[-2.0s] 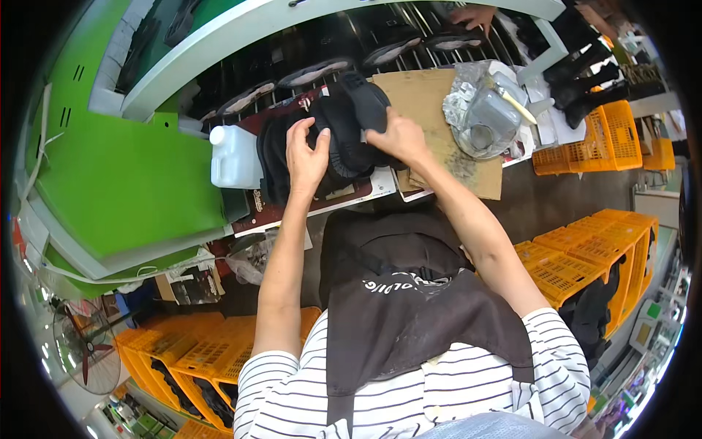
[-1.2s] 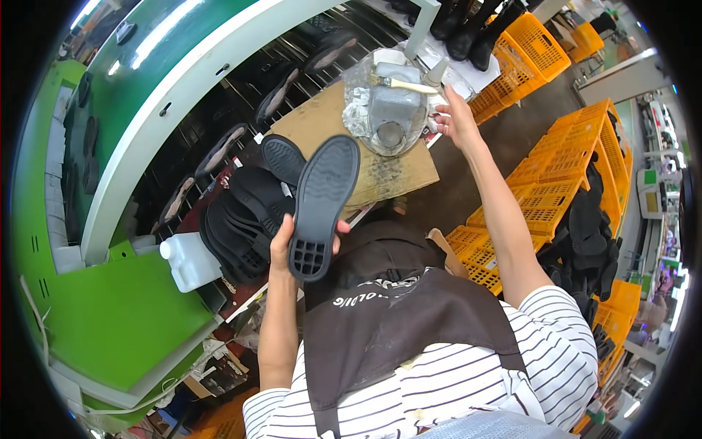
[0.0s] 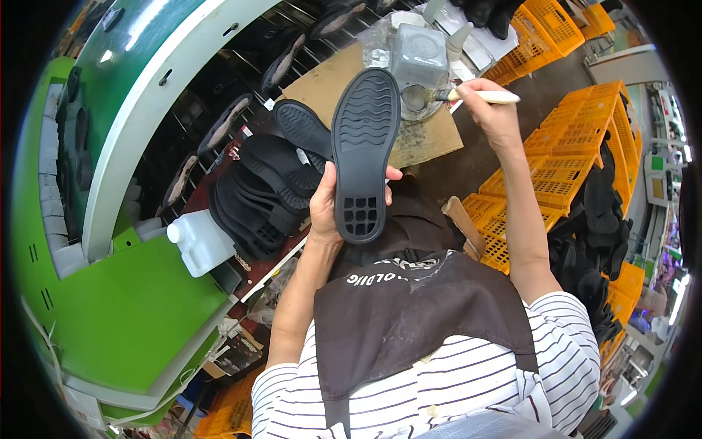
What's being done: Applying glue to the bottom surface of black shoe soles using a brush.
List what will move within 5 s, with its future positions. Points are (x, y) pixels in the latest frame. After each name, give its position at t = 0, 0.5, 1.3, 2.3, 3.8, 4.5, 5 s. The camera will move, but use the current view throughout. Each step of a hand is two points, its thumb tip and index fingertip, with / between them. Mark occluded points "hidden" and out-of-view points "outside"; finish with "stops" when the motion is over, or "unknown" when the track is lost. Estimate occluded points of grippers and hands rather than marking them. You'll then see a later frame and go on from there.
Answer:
black shoe sole: (363, 154) (345, 157) (339, 162) (322, 136) (335, 161) (320, 157) (356, 184)
white-handled glue brush: (474, 95) (438, 100) (448, 127) (428, 126) (381, 109) (382, 195) (389, 201)
left hand: (324, 159)/(383, 159) (360, 179)/(360, 143) (363, 176)/(347, 141) (376, 134)/(342, 87) (287, 165)/(352, 151) (283, 147)/(328, 135) (343, 193)/(371, 164)
right hand: (461, 90)/(458, 94) (426, 98)/(429, 99) (435, 123)/(437, 118) (425, 126)/(424, 117) (369, 115)/(360, 108) (369, 212)/(363, 200) (392, 221)/(381, 211)

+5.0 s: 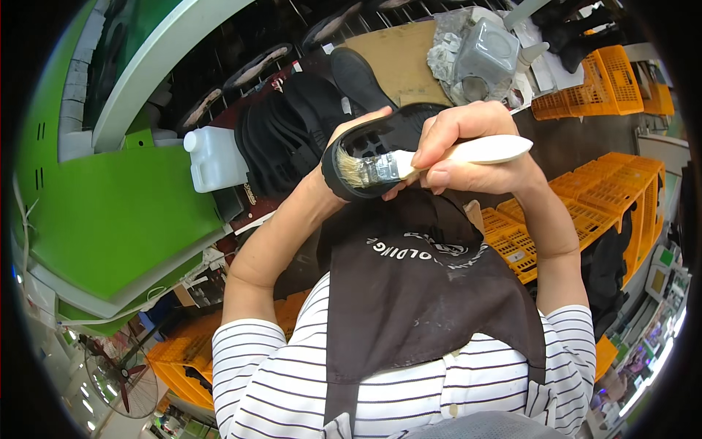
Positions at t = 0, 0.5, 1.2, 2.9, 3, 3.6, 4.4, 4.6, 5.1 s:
black shoe sole: (395, 143) (403, 176) (386, 149) outside stops
black shoe sole: (358, 81) (358, 81) (358, 81) (358, 81) (358, 81) (358, 81) (363, 78) (361, 75) (381, 98)
white-handled glue brush: (433, 159) (435, 155) (459, 137) (459, 119) (462, 122) (499, 106) (500, 104) (500, 114) (502, 128)
left hand: (384, 142)/(419, 127) (406, 136)/(426, 169) (365, 107)/(417, 143) (127, 8)/(135, 18) outside/(134, 16) (326, 54)/(289, 36) (350, 81)/(344, 82) (338, 72)/(343, 71) (341, 86)/(377, 93)
right hand: (432, 179)/(423, 166) (448, 178)/(433, 173) (458, 155)/(446, 147) (458, 126)/(448, 118) (461, 129)/(450, 121) (490, 102)/(486, 97) (490, 98)/(491, 97) (489, 107)/(489, 104) (506, 123)/(499, 119)

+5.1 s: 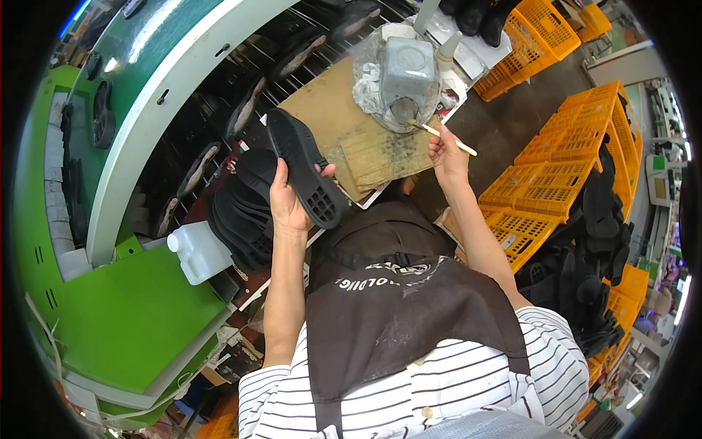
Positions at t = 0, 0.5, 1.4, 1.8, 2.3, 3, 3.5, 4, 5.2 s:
black shoe sole: (306, 168) (320, 166) (317, 176) (337, 168) (352, 177) (318, 174) (312, 179) (342, 220) (332, 207)
white-handled glue brush: (441, 135) (437, 123) (378, 174) (346, 204) (364, 140) (360, 173) (363, 206) (363, 221) (389, 178)
left hand: (278, 160)/(311, 155) (300, 177)/(328, 148) (373, 176)/(318, 131) (344, 151)/(346, 127) (377, 222)/(383, 189) (278, 168)/(332, 165) (281, 162)/(329, 160) (340, 187)/(366, 202) (304, 174)/(358, 191)
right hand: (443, 129)/(436, 128) (448, 131)/(444, 121) (368, 176)/(363, 165) (338, 206)/(329, 199) (352, 143)/(344, 140) (348, 179)/(341, 177) (355, 215)/(345, 214) (373, 240)/(356, 233) (396, 199)/(377, 196)

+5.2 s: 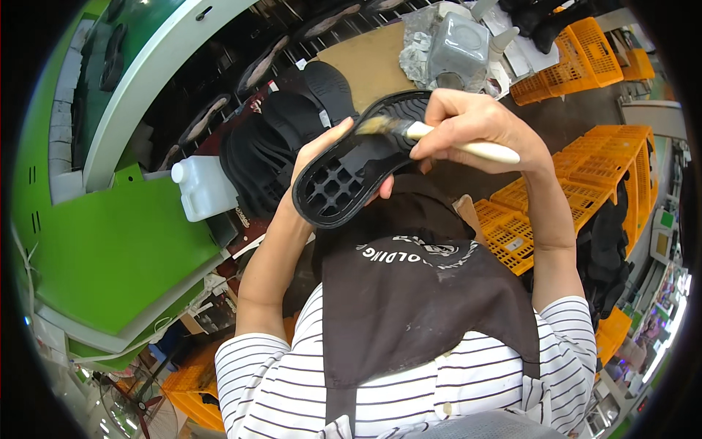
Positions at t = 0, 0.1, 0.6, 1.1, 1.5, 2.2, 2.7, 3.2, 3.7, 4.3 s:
black shoe sole: (367, 157) (364, 157) (369, 159) (368, 143) (365, 156) (345, 147) (327, 141) (120, 23) outside outside
white-handled glue brush: (439, 137) (442, 127) (461, 110) (423, 133) (433, 117) (395, 180) (386, 197) (449, 102) (483, 82) (465, 86)
left hand: (344, 116)/(398, 146) (342, 117)/(397, 145) (347, 127)/(390, 148) (329, 123)/(378, 134) (334, 133)/(383, 152) (309, 134)/(354, 138) (305, 130)/(348, 131) (87, 33)/(118, 7) (382, 127)/(353, 93) (361, 119)/(323, 92)
right hand: (440, 161)/(424, 152) (444, 144)/(430, 138) (444, 116)/(439, 108) (412, 146)/(408, 138) (420, 126)/(408, 117) (395, 191)/(382, 189) (384, 205)/(370, 202) (445, 113)/(430, 103) (470, 75)/(465, 77) (457, 82)/(460, 84)

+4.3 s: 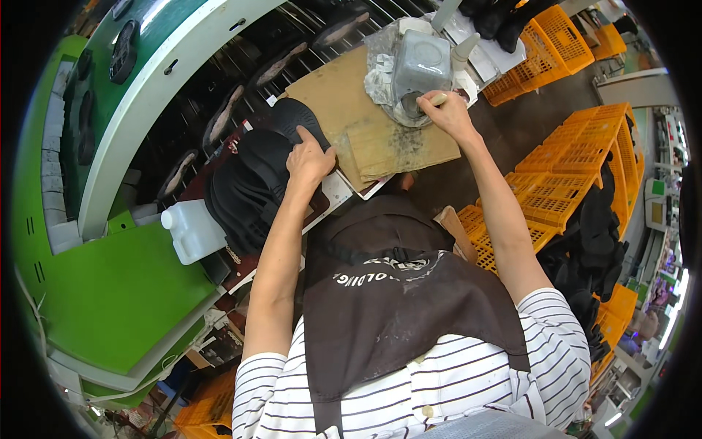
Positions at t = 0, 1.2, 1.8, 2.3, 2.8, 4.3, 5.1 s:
black shoe sole: (301, 130) (307, 124) (293, 139) (314, 167) (335, 162) (317, 173) (286, 157)
white-handled glue brush: (430, 102) (443, 124) (454, 120) (394, 161) (357, 187) (369, 135) (340, 178)
left hand: (333, 149)/(294, 127) (275, 135)/(316, 125) (336, 152)/(307, 108) (381, 157)/(342, 112) (368, 146)/(363, 115) (280, 159)/(345, 163) (267, 143)/(311, 134)
right hand: (421, 100)/(425, 100) (452, 123)/(446, 116) (464, 123)/(452, 113) (384, 158)/(377, 148) (341, 187)/(334, 177) (349, 136)/(344, 137) (320, 187)/(317, 186)

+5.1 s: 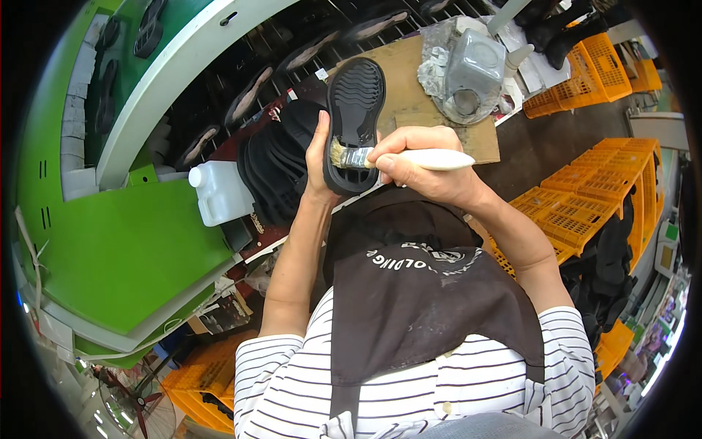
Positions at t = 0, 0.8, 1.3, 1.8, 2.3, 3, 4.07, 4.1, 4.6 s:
black shoe sole: (354, 126) (388, 157) (393, 181) (388, 178) (388, 161) (381, 151) (358, 142) (352, 138) (304, 63)
white-handled glue brush: (403, 158) (408, 171) (404, 168) (446, 162) (446, 163) (460, 134) (422, 166) (434, 150) (498, 110)
left hand: (322, 112)/(370, 111) (375, 122)/(406, 142) (391, 157)/(407, 177) (382, 139)/(408, 183) (357, 127)/(412, 160) (349, 133)/(404, 147) (323, 137)/(371, 137) (313, 134)/(365, 133) outside
right hand: (381, 164)/(376, 163) (395, 187)/(390, 184) (410, 195)/(394, 190) (453, 183)/(440, 182) (454, 176)/(436, 170) (446, 141)/(439, 133) (415, 170)/(405, 161) (426, 159)/(416, 149) (490, 108)/(482, 99)

